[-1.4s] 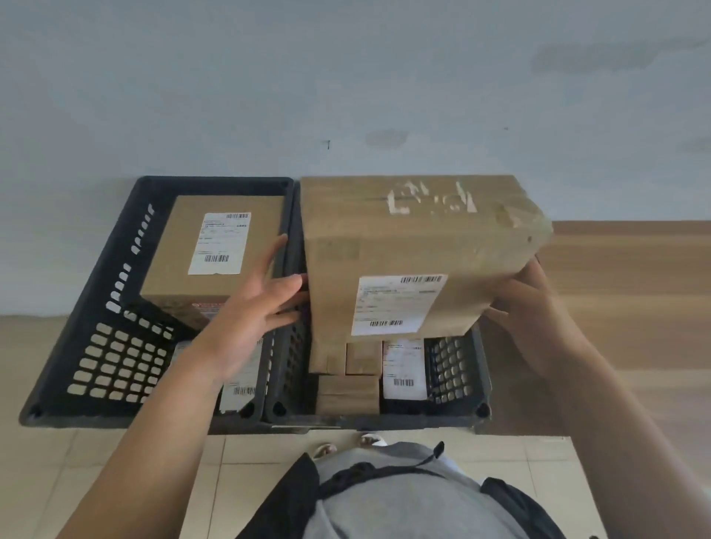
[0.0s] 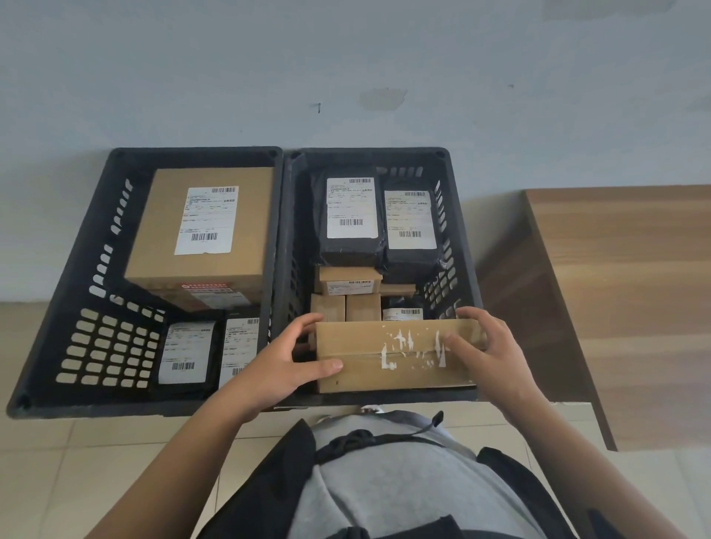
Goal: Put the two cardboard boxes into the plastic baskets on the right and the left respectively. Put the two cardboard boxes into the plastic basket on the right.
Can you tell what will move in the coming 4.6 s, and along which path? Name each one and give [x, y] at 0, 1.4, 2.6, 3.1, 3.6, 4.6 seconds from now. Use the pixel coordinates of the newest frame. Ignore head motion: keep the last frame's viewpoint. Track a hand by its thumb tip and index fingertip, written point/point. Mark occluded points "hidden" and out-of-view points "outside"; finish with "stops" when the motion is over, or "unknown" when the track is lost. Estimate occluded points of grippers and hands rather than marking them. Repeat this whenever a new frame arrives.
cardboard box with torn tape and label remnants: [397, 356] [398, 283] [396, 276] stops
left hand: [342, 361]/[324, 313] [346, 268]/[312, 247] [604, 408]/[614, 409] outside outside outside
right hand: [440, 333]/[452, 310] [442, 267]/[481, 237] [706, 449]/[710, 434] outside outside outside

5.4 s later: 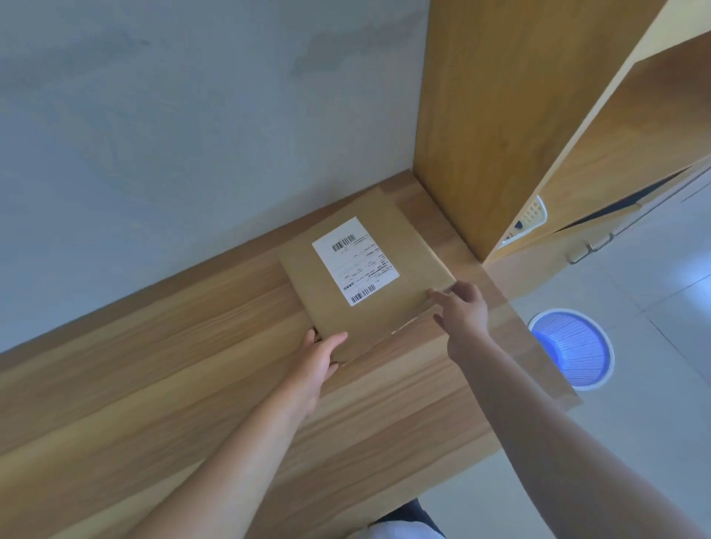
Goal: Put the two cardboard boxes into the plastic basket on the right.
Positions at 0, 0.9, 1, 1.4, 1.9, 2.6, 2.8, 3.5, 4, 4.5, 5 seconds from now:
square cardboard box with large shipping label: [366, 273] [174, 456] [188, 445] [194, 440] [166, 446] [163, 500] [156, 508] [171, 492] outside outside outside
left hand: [343, 336]/[338, 325] outside outside [95, 460]/[77, 429] [83, 526]/[75, 510] outside outside outside/[104, 530] outside outside outside
right hand: [430, 288]/[442, 284] [242, 440]/[254, 417] [241, 436]/[268, 405] [201, 491]/[225, 501] [189, 440]/[216, 437] [132, 438]/[155, 423] [136, 438]/[151, 397] [202, 525]/[219, 495] outside/[43, 454] outside [48, 498]/[42, 403]

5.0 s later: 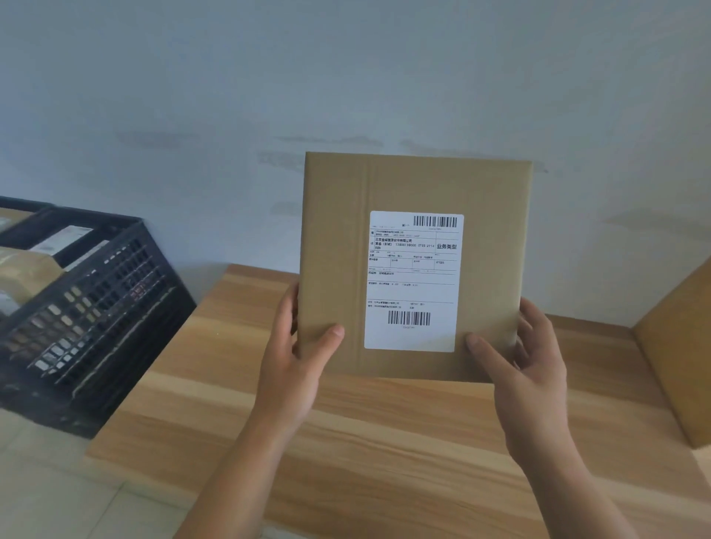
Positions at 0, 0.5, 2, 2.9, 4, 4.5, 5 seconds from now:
square cardboard box with large shipping label: [413, 268] [456, 301] outside outside outside outside outside
left hand: [339, 327]/[315, 279] [390, 371]/[360, 319] outside outside outside outside outside
right hand: [471, 342]/[510, 297] [512, 372]/[539, 320] outside outside outside outside outside/[42, 276]

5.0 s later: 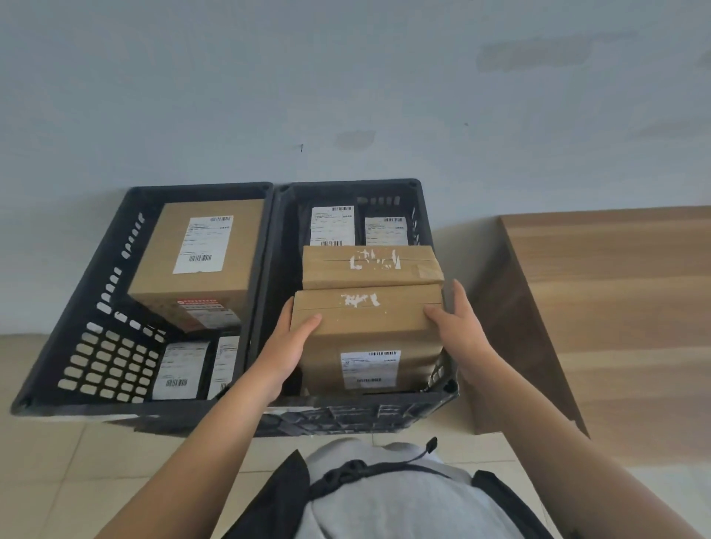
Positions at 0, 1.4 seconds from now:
right hand: [430, 305]/[455, 280] [431, 304]/[443, 290]

